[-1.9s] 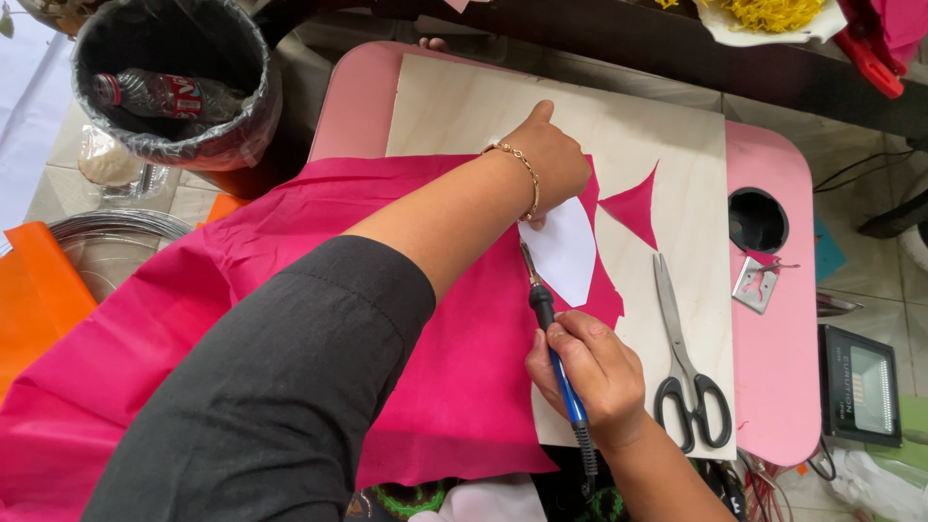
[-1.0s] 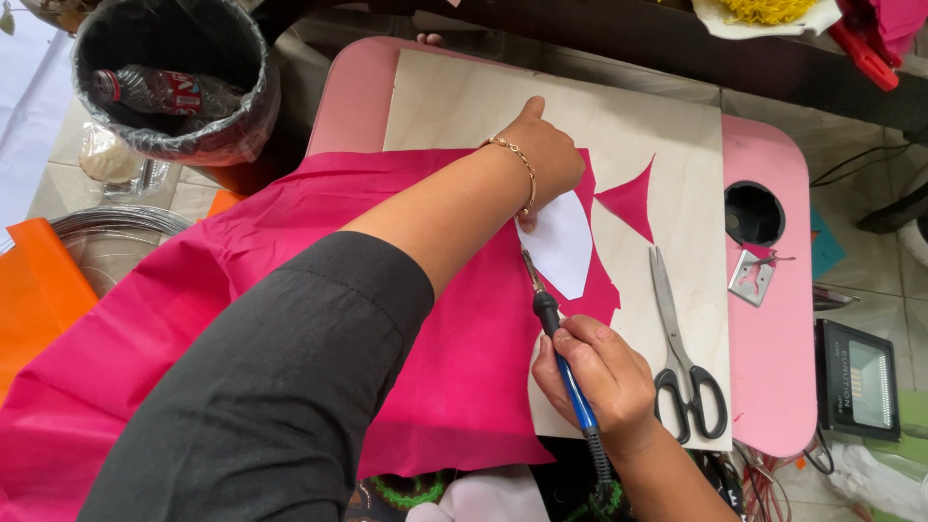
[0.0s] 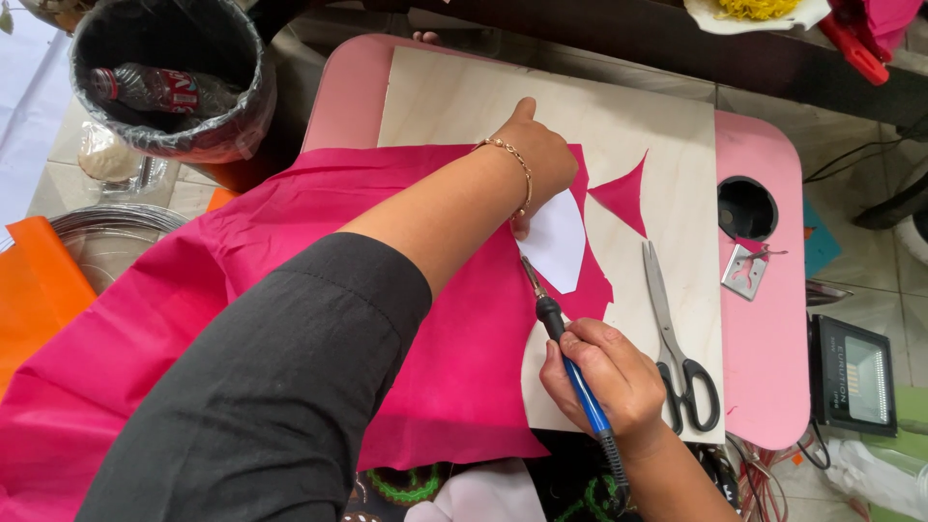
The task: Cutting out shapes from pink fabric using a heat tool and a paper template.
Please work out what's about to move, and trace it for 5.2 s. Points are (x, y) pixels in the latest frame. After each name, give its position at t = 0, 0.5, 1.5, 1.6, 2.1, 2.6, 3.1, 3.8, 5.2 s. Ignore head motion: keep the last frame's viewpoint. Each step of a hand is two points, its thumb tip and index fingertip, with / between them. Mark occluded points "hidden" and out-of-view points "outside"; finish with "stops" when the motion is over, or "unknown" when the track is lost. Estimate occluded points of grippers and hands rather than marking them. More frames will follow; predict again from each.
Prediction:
blue and black soldering iron: (570, 364) (585, 362) (604, 367) (605, 368) (612, 370) (619, 376) (626, 383) stops
left hand: (519, 244)/(524, 200) (517, 243)/(526, 199) (528, 247)/(528, 203) (527, 246)/(529, 203) (529, 258)/(531, 206) (525, 256)/(529, 213) (524, 256)/(541, 206) (548, 268)/(551, 202) (548, 265)/(548, 206)
right hand: (553, 338)/(565, 344) (565, 338)/(581, 344) (581, 352)/(600, 352) (581, 352)/(600, 352) (590, 352)/(605, 355) (598, 357)/(613, 360) (603, 365)/(620, 369) (606, 367)/(624, 370) (603, 360)/(623, 366)

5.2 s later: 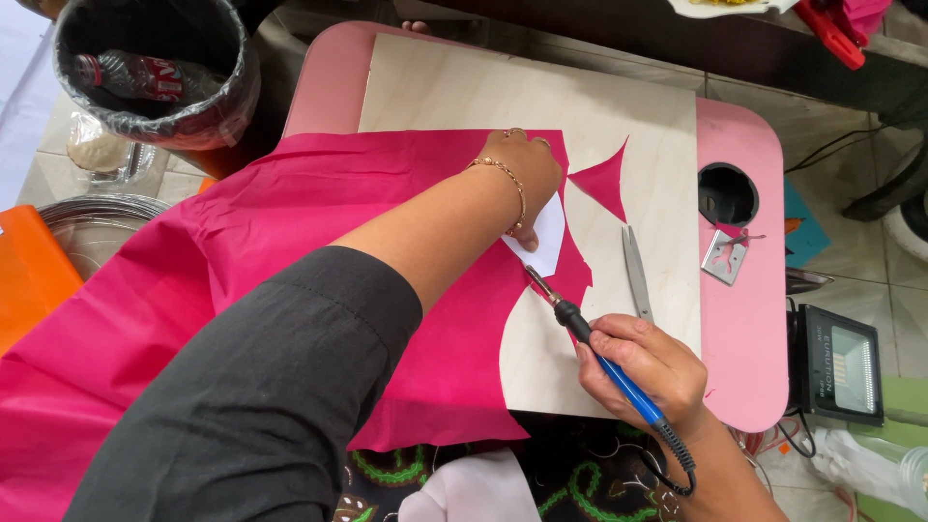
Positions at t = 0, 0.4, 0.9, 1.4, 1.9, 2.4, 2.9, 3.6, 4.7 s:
blue and black soldering iron: (603, 360) (608, 365) (613, 369) (618, 374) (620, 376) (620, 375) (618, 373) (630, 379) (637, 376)
left hand: (530, 251)/(530, 193) (529, 251)/(534, 190) (529, 252)/(535, 191) (528, 251)/(532, 195) (533, 261)/(535, 191) (540, 267)/(534, 192) (541, 269)/(536, 194) (540, 267)/(532, 197) (529, 265)/(538, 191)
right hand: (576, 339)/(596, 345) (584, 347)/(601, 350) (591, 353)/(607, 357) (597, 361)/(614, 362) (598, 363)/(617, 366) (597, 359)/(614, 359) (596, 354)/(612, 357) (607, 361)/(623, 365) (612, 361)/(628, 362)

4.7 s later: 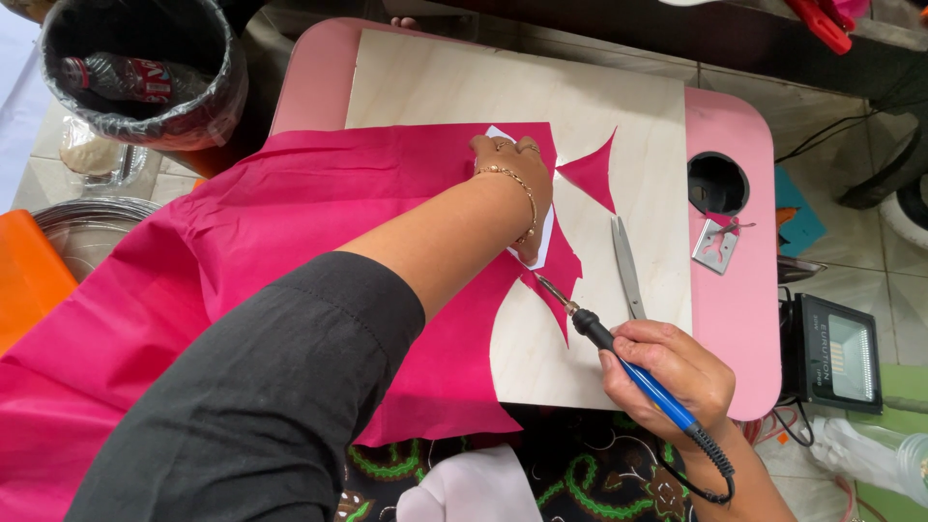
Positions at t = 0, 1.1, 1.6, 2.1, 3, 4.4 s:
blue and black soldering iron: (626, 365) (633, 364) (637, 364) (650, 358) (668, 254) (669, 242)
right hand: (602, 352)/(618, 352) (606, 350)/(625, 348) (610, 350)/(628, 348) (622, 344)/(639, 347) (658, 250)/(669, 261) (654, 240)/(662, 245)

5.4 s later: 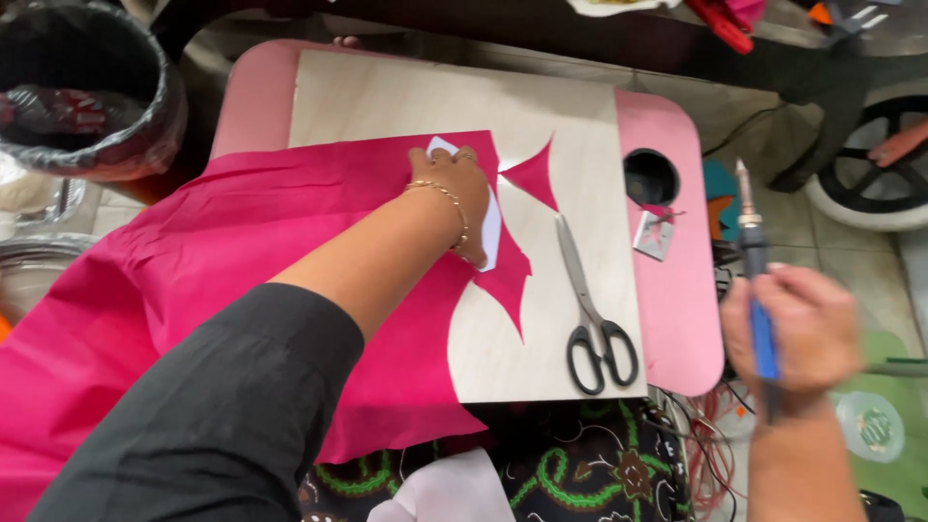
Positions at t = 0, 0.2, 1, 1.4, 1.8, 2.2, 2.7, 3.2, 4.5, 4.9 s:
blue and black soldering iron: (758, 290) (702, 292) (666, 278) (661, 287) stops
left hand: (486, 272)/(471, 186) (461, 239)/(468, 191) (472, 257)/(465, 193) (461, 256)/(467, 196) (468, 252)/(466, 193) (467, 258)/(465, 197) (471, 261)/(465, 194) (485, 271)/(458, 187) (492, 262)/(463, 187) (494, 257)/(469, 182)
right hand: (751, 273)/(756, 277) (704, 289)/(694, 287) (673, 302)/(656, 287) (509, 276)/(526, 277) (510, 264)/(510, 278) (510, 272)/(522, 255) (511, 276)/(521, 248) (511, 257)/(526, 230) (500, 275)/(519, 233) (509, 287)/(537, 235)

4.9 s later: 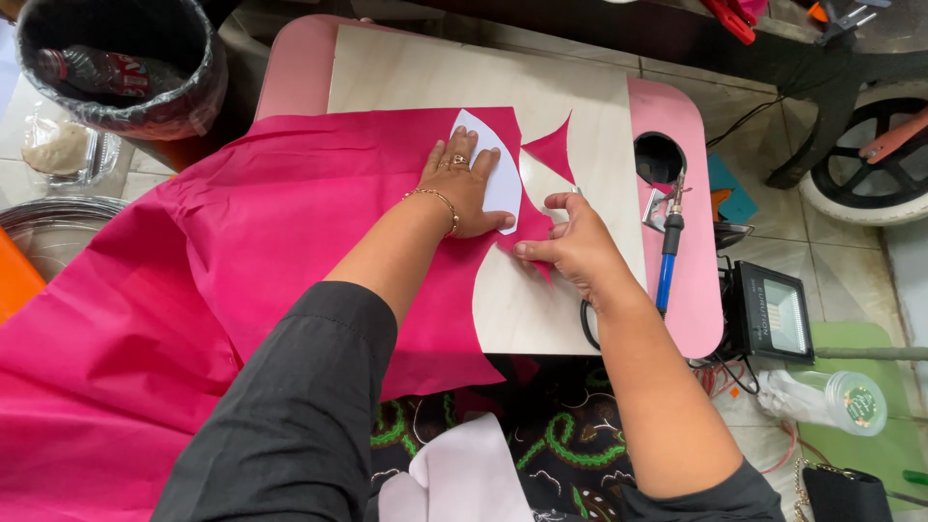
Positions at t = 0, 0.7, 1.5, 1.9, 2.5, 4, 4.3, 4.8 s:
blue and black soldering iron: (668, 254) (668, 254) (671, 253) (715, 262) (571, 281) (550, 269) stops
left hand: (516, 222)/(494, 153) (517, 224)/(496, 156) (515, 223)/(498, 158) (512, 221)/(512, 174) (509, 220)/(518, 181) stops
right hand: (529, 250)/(555, 205) (532, 255)/(560, 216) (687, 257)/(659, 246) (709, 257)/(709, 250) (560, 273)/(569, 260) (540, 258)/(547, 244) stops

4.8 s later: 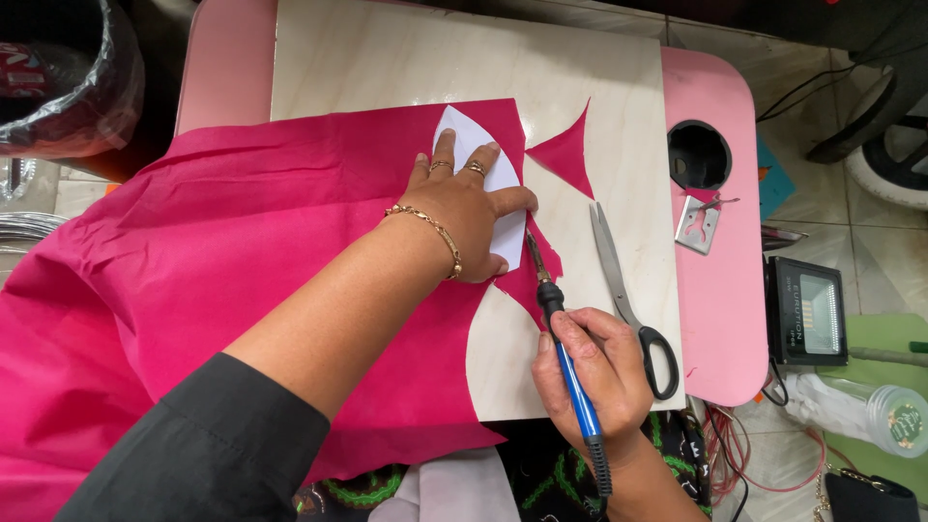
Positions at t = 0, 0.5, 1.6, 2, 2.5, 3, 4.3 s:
blue and black soldering iron: (564, 352) (561, 361) (562, 362) (561, 383) (558, 395) (558, 412) (719, 301)
left hand: (501, 272)/(530, 206) (499, 270)/(528, 209) (500, 271)/(529, 210) (500, 271)/(529, 210) (499, 270)/(530, 211) (499, 272)/(530, 211) (503, 270)/(503, 176)
right hand: (551, 332)/(559, 315) (551, 340)/(556, 326) (549, 340)/(556, 323) (548, 355)/(555, 341) (545, 368)/(554, 355) (545, 381)/(552, 369) (695, 287)/(692, 281)

